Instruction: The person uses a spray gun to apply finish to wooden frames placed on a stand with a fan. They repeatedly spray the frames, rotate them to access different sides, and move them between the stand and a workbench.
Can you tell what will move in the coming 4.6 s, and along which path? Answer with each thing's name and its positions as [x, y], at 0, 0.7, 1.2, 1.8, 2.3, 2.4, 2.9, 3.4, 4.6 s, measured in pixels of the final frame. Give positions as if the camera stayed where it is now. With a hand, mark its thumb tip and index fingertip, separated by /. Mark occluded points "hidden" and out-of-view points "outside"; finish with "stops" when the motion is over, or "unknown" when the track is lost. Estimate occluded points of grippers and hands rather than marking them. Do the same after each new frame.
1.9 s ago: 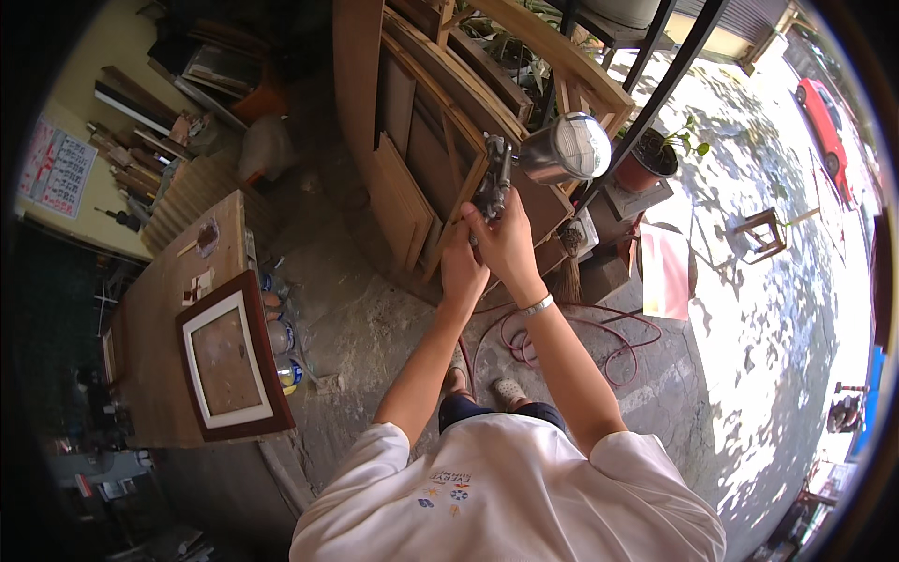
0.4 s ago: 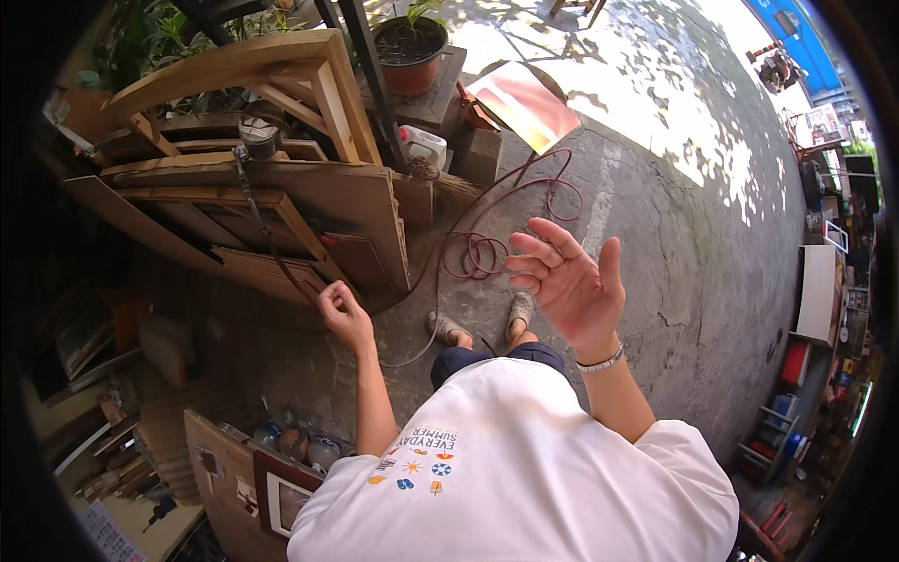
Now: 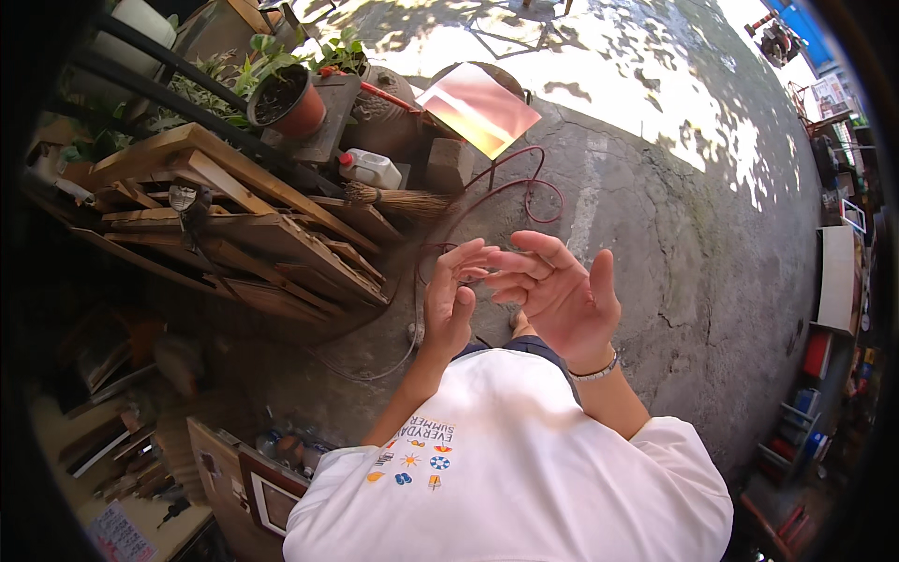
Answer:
left hand: [477, 274]/[481, 252] [747, 141]/[746, 142] [743, 58]/[745, 68] outside outside outside outside outside [734, 39]/[695, 29]
right hand: [612, 248]/[517, 234] [779, 169]/[743, 137] [768, 76]/[744, 64] [695, 2]/outside outside outside outside outside outside

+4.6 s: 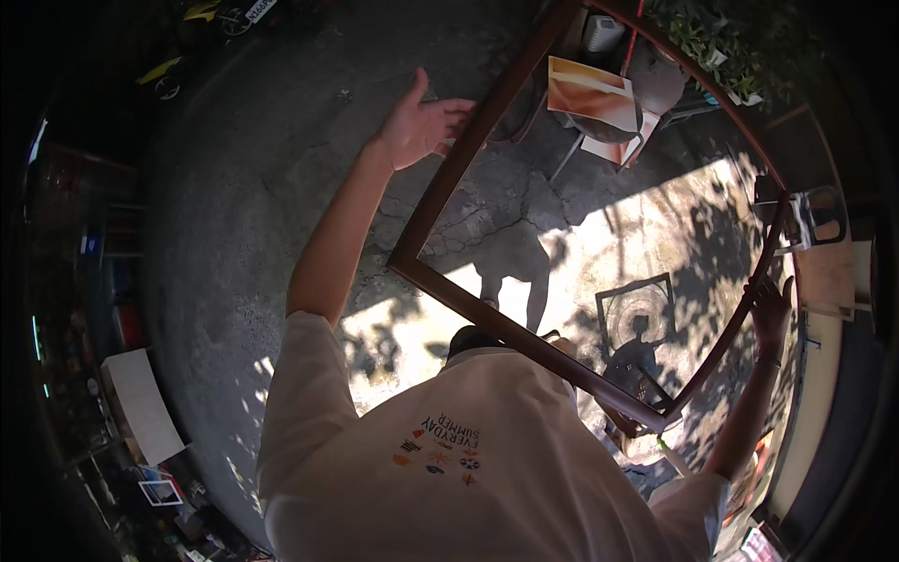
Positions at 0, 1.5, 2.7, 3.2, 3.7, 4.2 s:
large dark brown wooden frame: [597, 211] outside outside outside outside outside
left hand: [415, 68]/[483, 110] outside/[269, 1] outside outside outside outside
right hand: [758, 292]/[757, 278] outside outside outside outside outside

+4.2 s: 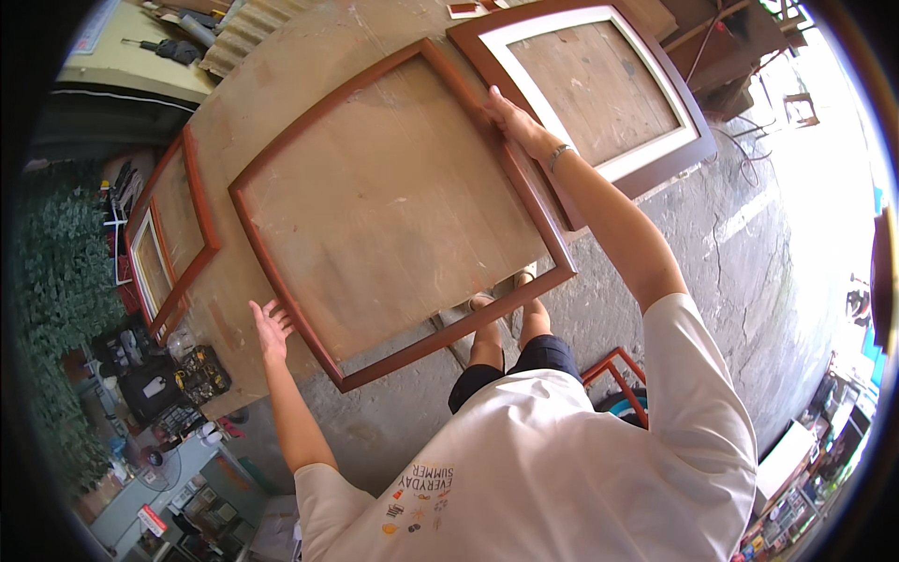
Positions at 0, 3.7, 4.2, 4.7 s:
left hand: [250, 302]/[277, 299] outside outside outside

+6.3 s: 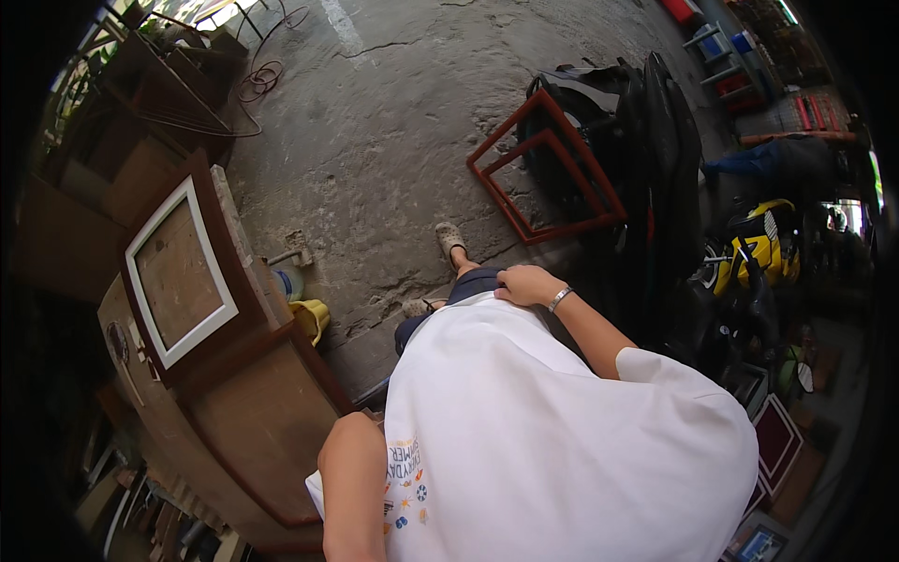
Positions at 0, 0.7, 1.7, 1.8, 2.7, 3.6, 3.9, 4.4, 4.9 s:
large orange-red wooden frame: [546, 166] [546, 166] [549, 179] [547, 183] [529, 201] outside outside outside outside
left hand: outside [701, 321]/[775, 322] [407, 258]/[406, 270] [397, 270]/[399, 283] [411, 230]/[411, 242] [391, 15]/[415, 26] outside outside outside
right hand: [498, 294]/[507, 287] [515, 188]/[519, 189] [569, 180]/[575, 178] [561, 178]/[570, 174] [551, 182]/[556, 183] outside outside outside outside

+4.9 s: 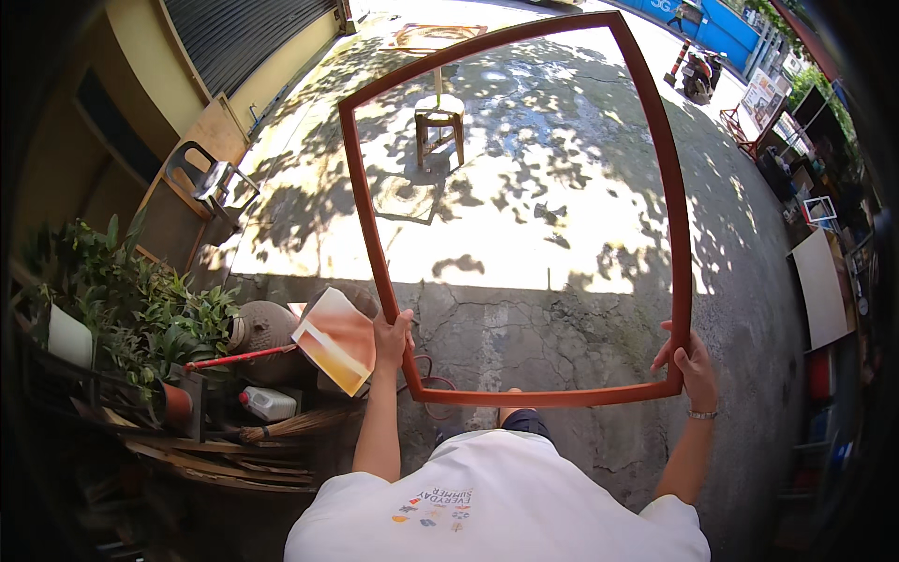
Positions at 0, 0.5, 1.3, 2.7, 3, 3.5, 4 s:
large orange-red wooden frame: [520, 218] [456, 33] [420, 11] [426, 12] [438, 13] [444, 4] [445, 11]
left hand: [409, 310]/[403, 318] [372, 94]/[364, 104] [375, 61]/[368, 65] [389, 63]/[379, 72] [382, 60]/[367, 69] [390, 63]/[380, 70] [394, 72]/[384, 82]
right hand: [675, 345]/[668, 325] [541, 115]/[546, 121] [472, 60]/[475, 65] [487, 47]/[493, 58] stops

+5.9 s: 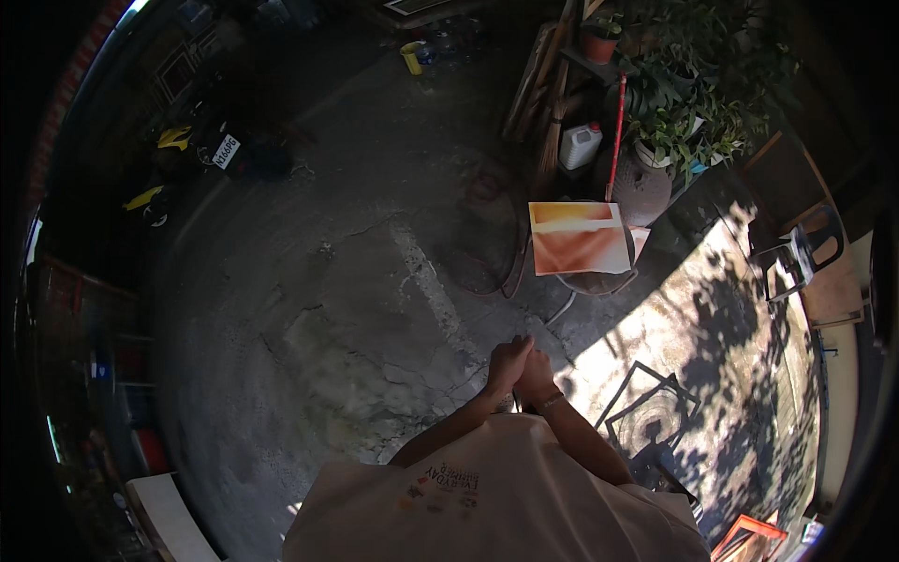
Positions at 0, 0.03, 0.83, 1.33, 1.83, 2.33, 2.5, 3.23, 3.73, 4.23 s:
metal spray gun with paint cup: hidden hidden hidden [568, 5] [568, 5] [568, 5] [568, 5] outside outside [352, 44]
red air hose: [485, 192] [485, 192] [485, 192] [485, 192] [485, 192] [485, 192] [473, 51] [482, 42] [447, 21] [418, 84]
left hand: [532, 341]/[527, 348] [523, 335]/[519, 343] [337, 91]/[345, 88] [319, 43]/[330, 47] [371, 22]/[376, 24] [494, 17]/[494, 22] [537, 25]/[543, 22] [544, 11]/[541, 16] [442, 31]/[451, 31] [345, 127]/[350, 130]
right hand: [508, 364]/[516, 351] [502, 360]/[509, 346] [346, 91]/[357, 76] [323, 47]/[339, 43] [368, 24]/[385, 17] [455, 23]/[451, 30] [443, 41]/[441, 47] [429, 45]/[430, 49] [453, 1]/[467, 5] [364, 47]/[369, 54]

